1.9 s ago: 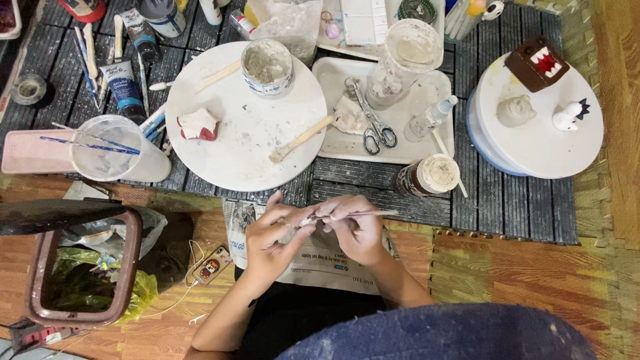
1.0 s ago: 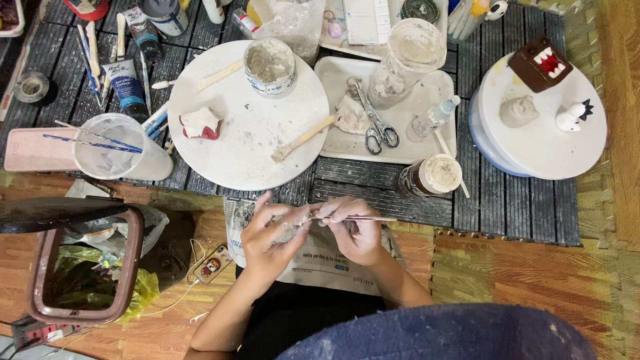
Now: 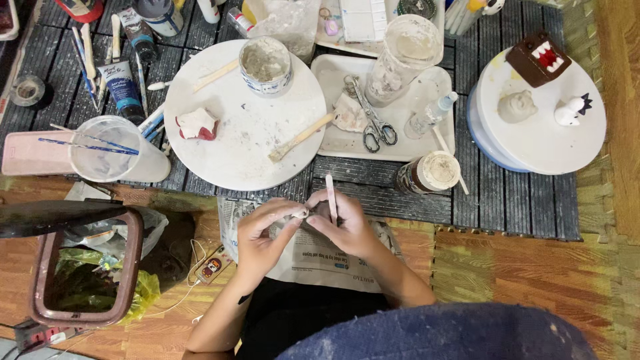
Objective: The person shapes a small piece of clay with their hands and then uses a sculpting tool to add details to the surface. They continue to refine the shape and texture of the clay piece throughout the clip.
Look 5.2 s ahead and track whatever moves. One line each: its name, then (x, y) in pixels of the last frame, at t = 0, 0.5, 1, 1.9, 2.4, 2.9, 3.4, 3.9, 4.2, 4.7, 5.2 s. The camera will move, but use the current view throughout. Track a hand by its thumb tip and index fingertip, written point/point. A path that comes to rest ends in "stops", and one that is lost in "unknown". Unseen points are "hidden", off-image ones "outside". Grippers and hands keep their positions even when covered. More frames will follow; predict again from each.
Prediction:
metal tweezers (sculpting tool): (332, 200) (436, 64) (438, 16) (347, 159) (322, 192) (351, 213) (351, 223) (350, 222) (347, 223) (341, 221) (339, 221)
red mold with white clay: (197, 125) (197, 125) (197, 125) (196, 137) (284, 195) (299, 216) (302, 217) (305, 217) (300, 222) (295, 209) (298, 204)
small white clay piece: (301, 213) (384, 79) (411, 35) hidden hidden hidden hidden hidden hidden hidden hidden
left hand: (300, 223)/(301, 210) (380, 86)/(387, 81) (408, 44)/(413, 27) (215, 146)/(189, 117) (301, 204)/(281, 180) (308, 219)/(301, 205) (311, 224)/(304, 213) (294, 216)/(305, 202) (298, 216)/(301, 213) (299, 226)/(296, 192) (300, 213)/(294, 190)
right hand: (312, 216)/(311, 204) (406, 87)/(407, 86) (417, 39)/(425, 36) (334, 171)/(333, 163) (304, 199)/(304, 184) (320, 207)/(317, 202) (321, 211)/(320, 209) (317, 212)/(314, 212) (313, 215)/(311, 214) (305, 220)/(305, 214) (308, 210)/(309, 205)

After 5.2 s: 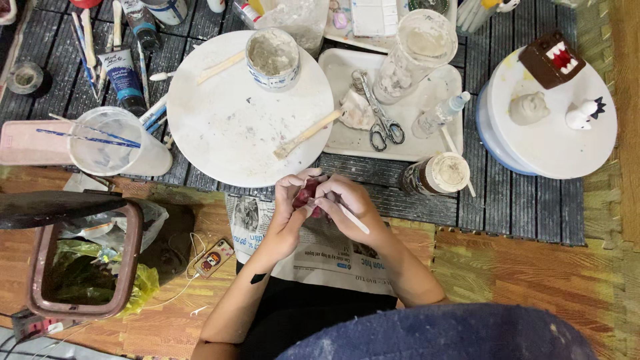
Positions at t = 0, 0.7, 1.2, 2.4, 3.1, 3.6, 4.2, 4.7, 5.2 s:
metal tweezers (sculpting tool): (349, 215) (353, 222) (337, 224) (358, 203) (343, 223) (348, 230) (363, 214) (349, 206) (354, 206)
left hand: (308, 205)/(304, 181) (299, 201)/(288, 167) (306, 221)/(300, 176) (300, 209)/(311, 177) (308, 210)/(306, 179) (320, 219)/(318, 181) (307, 211)/(311, 176) (316, 219)/(313, 179) (314, 221)/(311, 180)
right hand: (317, 202)/(319, 197) (321, 205)/(320, 201) (314, 199)/(317, 192) (337, 206)/(326, 204) (322, 211)/(332, 210) (322, 208)/(338, 216) (342, 202)/(355, 203) (329, 207)/(345, 199) (336, 207)/(351, 201)

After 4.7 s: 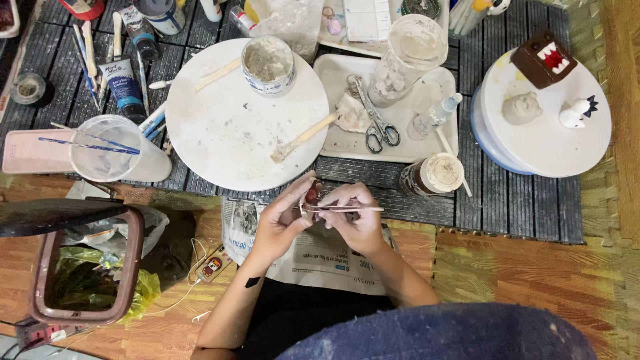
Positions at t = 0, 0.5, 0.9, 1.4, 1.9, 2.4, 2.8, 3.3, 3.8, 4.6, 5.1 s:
metal tweezers (sculpting tool): (346, 209) (351, 209) (348, 214) (350, 214) (350, 213) (347, 213) (354, 202) (349, 208) (354, 215) (340, 220) (346, 222)
red mold with white clay: (310, 202) (309, 203) (311, 204) (308, 202) (303, 199) (302, 199) (308, 206) (308, 205) (288, 198) (297, 202) (301, 204)
left hand: (313, 222)/(310, 183) (311, 224)/(309, 183) (315, 224)/(312, 186) (317, 223)/(309, 184) (318, 219)/(304, 185) (320, 221)/(304, 187) (309, 219)/(308, 188) (321, 226)/(311, 189) (280, 212)/(287, 178) (311, 228)/(289, 184) (305, 227)/(294, 182)
right hand: (327, 210)/(342, 202) (333, 210)/(348, 203) (326, 212)/(343, 208) (329, 212)/(347, 206) (330, 208)/(346, 207) (330, 210)/(343, 208) (336, 205)/(351, 199) (319, 211)/(318, 202) (321, 215)/(325, 211) (312, 209)/(323, 207) (319, 202)/(333, 209)

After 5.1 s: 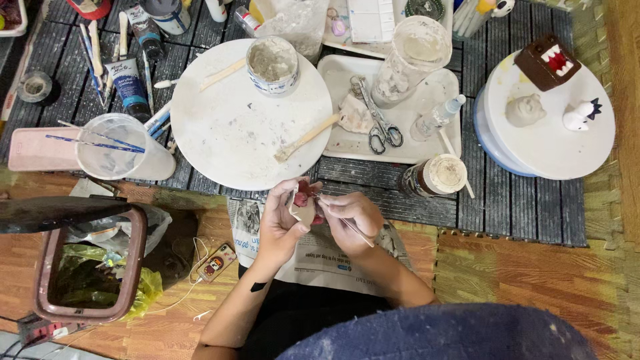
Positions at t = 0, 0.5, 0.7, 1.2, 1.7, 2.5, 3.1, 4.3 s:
metal tweezers (sculpting tool): (347, 222) (356, 215) (357, 217) (349, 204) (352, 226) (363, 227) (357, 234) (332, 228)
red mold with white clay: (303, 204) (308, 207) (308, 208) (308, 206) (310, 207) (291, 209) (286, 209) (294, 203)
left hand: (307, 226)/(296, 182) (307, 227)/(305, 185) (303, 227)/(302, 184) (309, 235)/(305, 188) (309, 226)/(307, 185) (276, 206)/(299, 192) (271, 200)/(291, 192) (295, 214)/(289, 202)
right hand: (320, 202)/(334, 209) (328, 193)/(343, 203) (326, 195)/(343, 204) (324, 205)/(331, 187) (333, 188)/(330, 184) (323, 206)/(322, 194) (319, 207)/(318, 201) (305, 211)/(310, 202)

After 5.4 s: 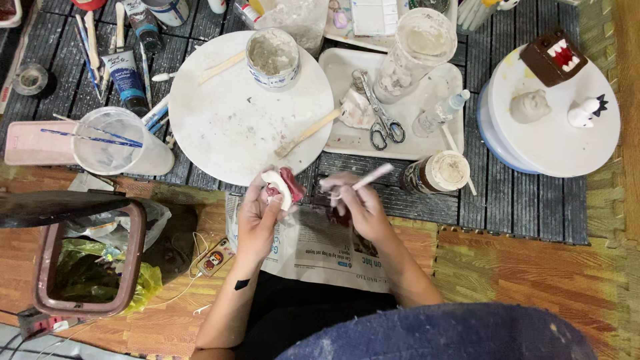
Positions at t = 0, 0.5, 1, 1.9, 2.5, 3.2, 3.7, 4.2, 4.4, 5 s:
metal tweezers (sculpting tool): (364, 181) (345, 199) (345, 206) (342, 208) (344, 221) (349, 205) (349, 206) (341, 219) (341, 221) (351, 211)
red mold with white clay: (281, 188) (299, 195) (305, 197) (307, 197) (308, 198) (309, 198) (306, 190) stops
left hand: (279, 196)/(270, 166) (298, 206)/(291, 174) (300, 209)/(301, 187) (299, 208)/(292, 169) (295, 206)/(306, 192) (296, 202)/(302, 182) (292, 198)/(297, 174) stops
right hand: (342, 190)/(327, 186) (321, 204)/(322, 194) (328, 209)/(333, 200) (328, 209)/(334, 200) (325, 211)/(326, 203) (332, 199)/(334, 201) (333, 203)/(337, 199) (320, 210)/(324, 205) (322, 210)/(327, 208) (331, 199)/(334, 196)

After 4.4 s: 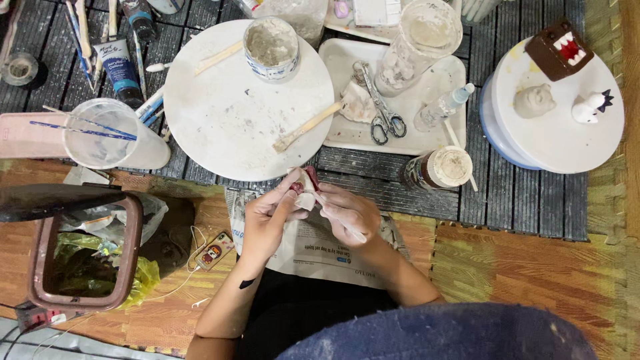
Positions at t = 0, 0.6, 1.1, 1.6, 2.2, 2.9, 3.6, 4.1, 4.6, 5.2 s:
metal tweezers (sculpting tool): (340, 217) (350, 207) (330, 193) (326, 187) (341, 203) (340, 223) (345, 208) (340, 210) (331, 215) (338, 218)
red mold with white clay: (305, 187) (308, 186) (302, 184) (306, 183) (301, 190) (303, 195) (306, 199) stops
left hand: (292, 196)/(298, 174) (289, 198)/(297, 172) (302, 204)/(299, 172) (308, 207)/(306, 175) (300, 206)/(293, 171) (305, 211)/(299, 173) (306, 220)/(303, 177) stops
right hand: (320, 206)/(326, 204) (329, 194)/(332, 191) (307, 196)/(314, 187) (313, 190)/(317, 183) (325, 205)/(329, 192) (323, 214)/(327, 208) (331, 200)/(336, 196) (333, 210)/(332, 196) (325, 216)/(332, 212) (328, 214)/(331, 212)

